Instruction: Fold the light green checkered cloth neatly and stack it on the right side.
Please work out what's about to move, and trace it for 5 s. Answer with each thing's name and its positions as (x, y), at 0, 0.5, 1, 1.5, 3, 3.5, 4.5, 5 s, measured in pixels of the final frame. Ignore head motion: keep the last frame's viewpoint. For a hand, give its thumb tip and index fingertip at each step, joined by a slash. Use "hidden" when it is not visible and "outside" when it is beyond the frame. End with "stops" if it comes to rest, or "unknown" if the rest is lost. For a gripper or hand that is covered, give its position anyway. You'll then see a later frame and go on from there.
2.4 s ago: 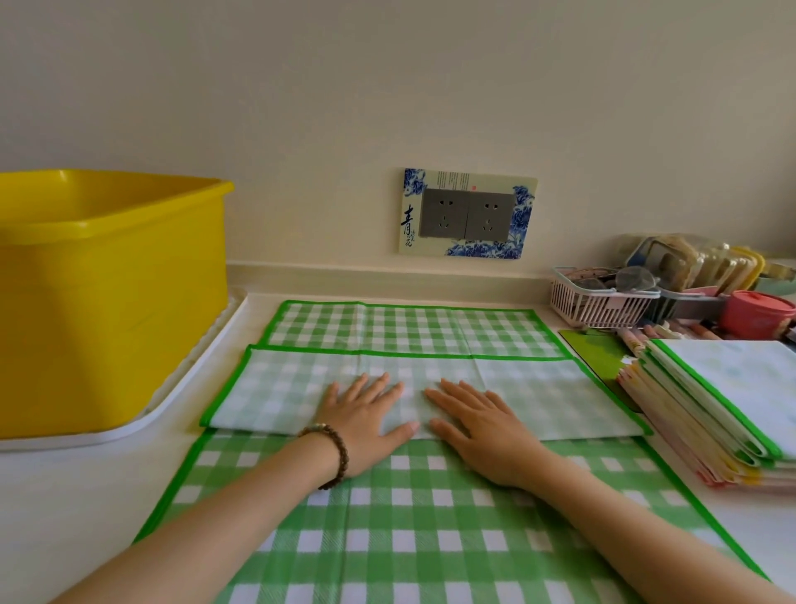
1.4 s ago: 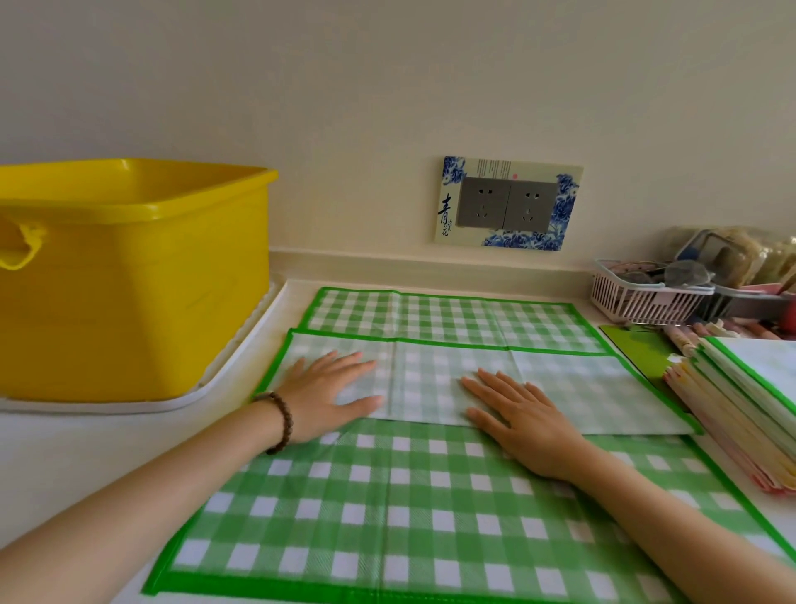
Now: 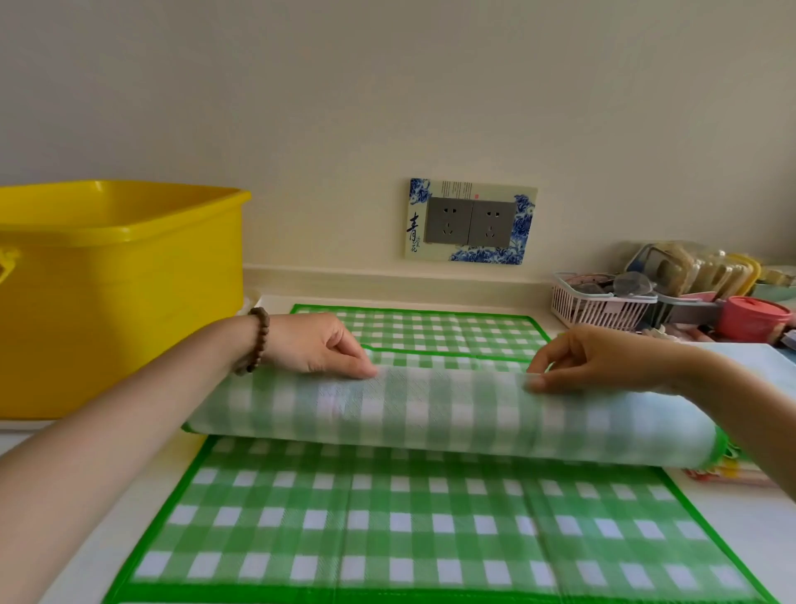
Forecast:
light green checkered cloth: (442, 392) (440, 390) (433, 396) (431, 395) (430, 392) (420, 392) (435, 390) (406, 403)
left hand: (381, 372)/(377, 387) (416, 396)/(426, 365) (409, 389)/(414, 369) (417, 399)/(412, 367) (436, 421)/(410, 368) (363, 416)/(367, 374) (439, 384)/(419, 344) (408, 360)/(391, 352)
right hand: (525, 384)/(525, 395) (484, 371)/(485, 371) (484, 360)/(481, 357) (445, 353)/(442, 341) (442, 401)/(437, 371) (439, 405)/(435, 375) (552, 456)/(526, 447) (520, 410)/(518, 393)

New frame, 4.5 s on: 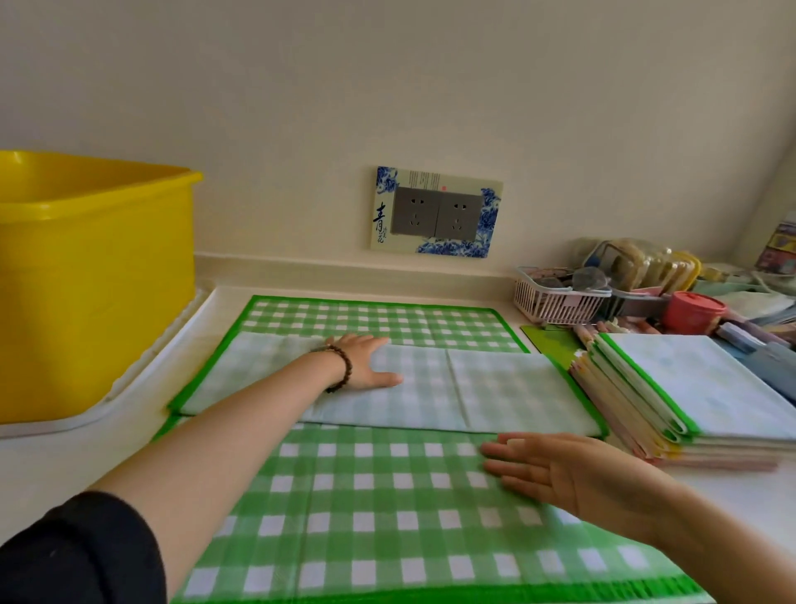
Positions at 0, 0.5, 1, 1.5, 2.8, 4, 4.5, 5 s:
light green checkered cloth: (400, 384) (371, 398) (394, 396) (398, 401) (389, 406) (396, 361) stops
left hand: (404, 378)/(385, 337) (374, 354)/(356, 345) (347, 377)/(336, 369) (350, 424)/(358, 367) (302, 563)/(346, 423) (352, 406)/(372, 388) (362, 431)/(382, 411) (342, 430)/(368, 413)
right hand: (515, 448)/(490, 439) (485, 403)/(483, 385) (444, 361)/(448, 337) (465, 361)/(455, 343) (468, 458)/(438, 438) (438, 385)/(453, 396) (388, 428)/(370, 401) (466, 439)/(438, 411)

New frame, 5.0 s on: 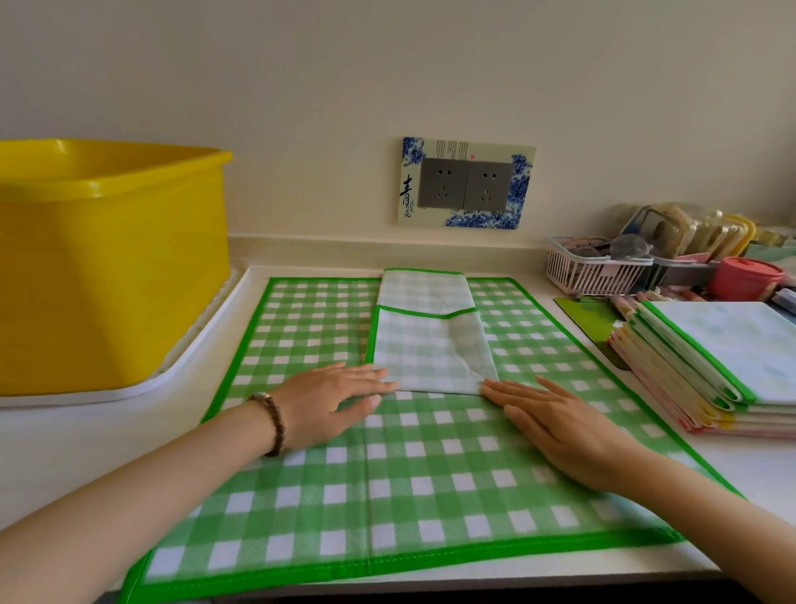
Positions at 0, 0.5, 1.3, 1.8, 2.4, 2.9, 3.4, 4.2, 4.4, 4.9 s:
light green checkered cloth: (429, 330) (427, 331) (428, 368) (437, 400) (451, 349) (426, 346) (427, 353) (423, 354) (423, 353) (431, 350)
left hand: (380, 398)/(405, 383) (380, 398)/(392, 376) (344, 379)/(415, 355) (371, 436)/(436, 424) (388, 385)/(383, 395) (384, 352)/(358, 317) (396, 329)/(388, 308) (396, 330)/(389, 308) (401, 344)/(388, 320) (392, 356)/(383, 329)
right hand: (504, 407)/(474, 381) (484, 397)/(469, 352) (531, 435)/(501, 416) (537, 417)/(464, 395) (491, 379)/(487, 375) (471, 359)/(486, 360) (467, 344)/(478, 318) (440, 330)/(448, 311) (440, 330)/(449, 310) (397, 344)/(403, 322)

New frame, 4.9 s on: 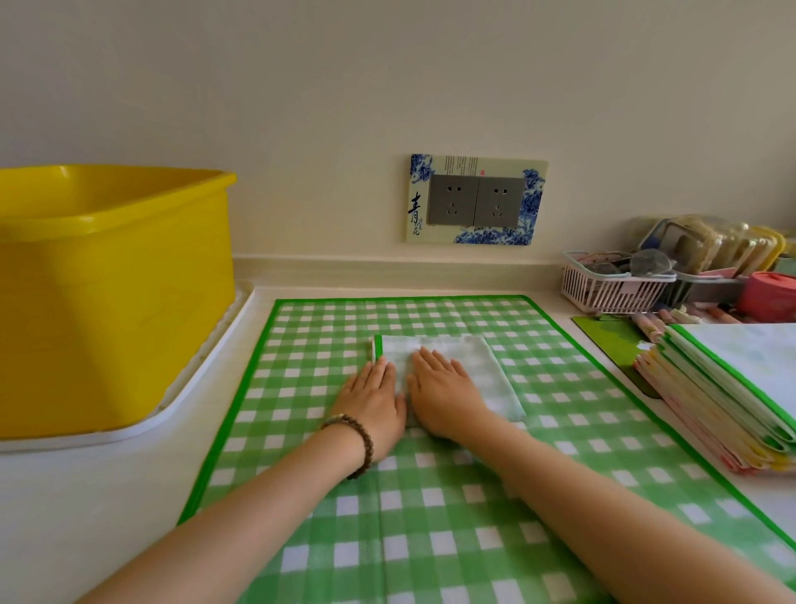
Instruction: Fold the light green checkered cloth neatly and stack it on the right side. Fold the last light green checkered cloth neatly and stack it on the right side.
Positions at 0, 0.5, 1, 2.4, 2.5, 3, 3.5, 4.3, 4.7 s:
light green checkered cloth: (445, 379) (437, 377) (441, 375) (727, 285) (776, 291) (775, 369) (761, 374) (773, 367) (773, 367)
left hand: (404, 386)/(394, 355) (403, 387)/(391, 357) (405, 370)/(373, 343) (669, 283)/(669, 294) (725, 284)/(723, 293) (751, 358)/(739, 365) (733, 368)/(709, 375) (586, 439)/(545, 392) outside/(458, 500)
right hand: (409, 372)/(414, 347) (474, 387)/(485, 355) (502, 356)/(509, 361) outside outside outside outside (647, 378)/(634, 324) (493, 554)/(463, 472)

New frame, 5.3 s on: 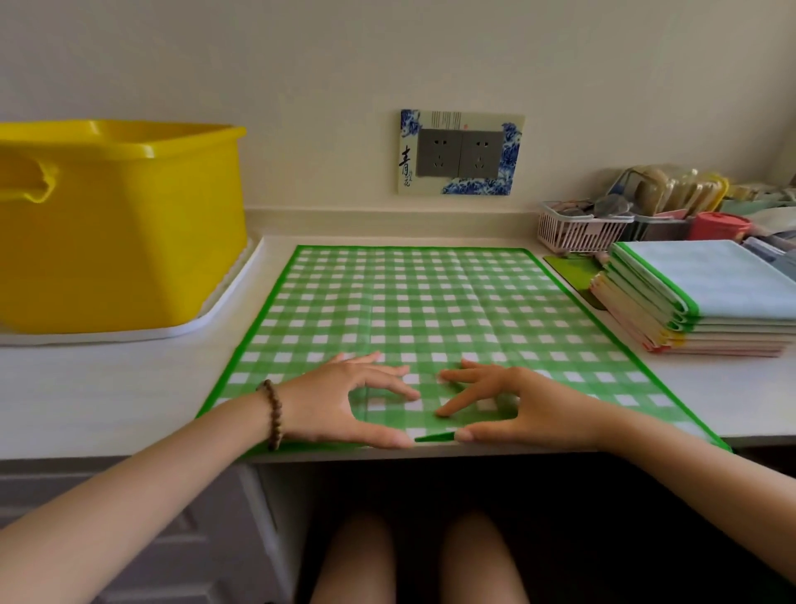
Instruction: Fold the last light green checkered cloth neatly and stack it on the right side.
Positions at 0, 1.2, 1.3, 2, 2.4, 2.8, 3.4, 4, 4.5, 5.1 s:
light green checkered cloth: (423, 318) (430, 300) (426, 303) (421, 310) (421, 307) (423, 307) (418, 304) (424, 303) stops
left hand: (410, 442)/(428, 396) (420, 285)/(415, 252) (417, 302)/(414, 277) (410, 324)/(402, 298) (410, 323)/(400, 298) (419, 330)/(400, 297) (429, 335)/(410, 300) (410, 339)/(402, 306) (344, 331)/(345, 303) (383, 340)/(394, 324)
right hand: (455, 439)/(432, 413) (453, 261)/(454, 262) (448, 268)/(450, 269) (431, 277)/(430, 276) (409, 303)/(406, 287) (490, 306)/(494, 287) (463, 310)/(458, 288) (437, 331)/(431, 302) stops

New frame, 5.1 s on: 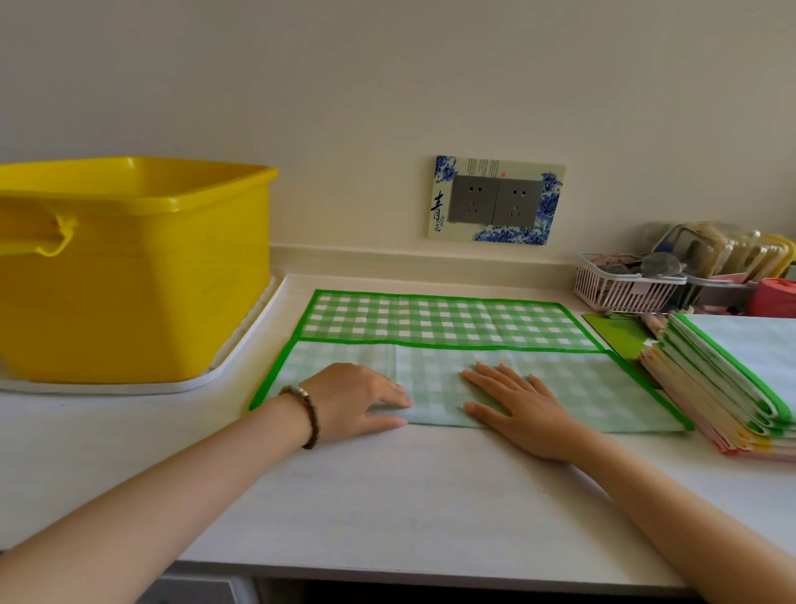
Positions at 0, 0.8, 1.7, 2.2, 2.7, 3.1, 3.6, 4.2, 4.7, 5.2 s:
light green checkered cloth: (454, 359) (452, 372) (454, 352) (445, 357) (437, 356) stops
left hand: (407, 415)/(419, 393) (397, 382)/(381, 403) (437, 339)/(441, 315) (426, 359)/(418, 335) (421, 361)/(418, 335) (429, 367)/(410, 333) (430, 370)/(410, 334) (434, 373)/(410, 334) (404, 374)/(398, 342) (362, 349)/(360, 338)
right hand: (467, 405)/(461, 367) (532, 404)/(570, 422) (494, 322)/(496, 324) (476, 325)/(477, 326) (447, 321)/(442, 309) (434, 344)/(444, 323) (550, 353)/(562, 334) (437, 346)/(436, 325) (432, 354)/(434, 333) (433, 354)/(434, 334)

